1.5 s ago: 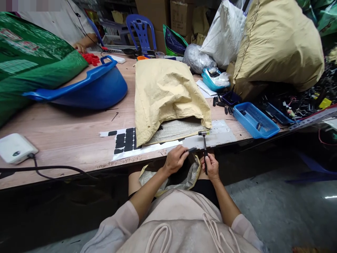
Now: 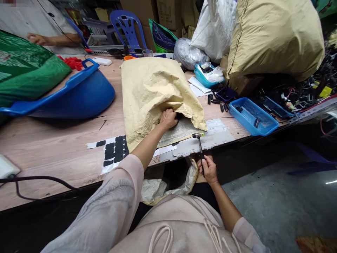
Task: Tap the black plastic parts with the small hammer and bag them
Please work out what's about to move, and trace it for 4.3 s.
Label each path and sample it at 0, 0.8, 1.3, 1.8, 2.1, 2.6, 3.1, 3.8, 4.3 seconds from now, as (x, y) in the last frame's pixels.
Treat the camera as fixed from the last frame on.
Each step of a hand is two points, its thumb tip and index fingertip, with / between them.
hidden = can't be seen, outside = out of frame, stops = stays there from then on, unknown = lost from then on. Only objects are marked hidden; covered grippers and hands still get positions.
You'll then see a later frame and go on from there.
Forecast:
black plastic part: hidden (178, 141) (183, 142) (181, 141) (182, 141) (183, 142) (182, 141) (180, 172) hidden
left hand: (178, 121)/(176, 119) (180, 144)/(180, 140) (182, 145)/(182, 142) (182, 145)/(182, 141) (182, 144)/(182, 141) (180, 147)/(181, 141) (181, 143)/(181, 142) (179, 175)/(179, 173) (181, 176)/(182, 174)

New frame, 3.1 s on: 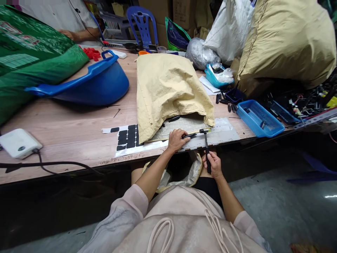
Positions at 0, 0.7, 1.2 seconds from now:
black plastic part: (189, 136) (184, 166) hidden
left hand: (188, 138)/(188, 136) (183, 168)/(183, 167) (186, 168)/(186, 167)

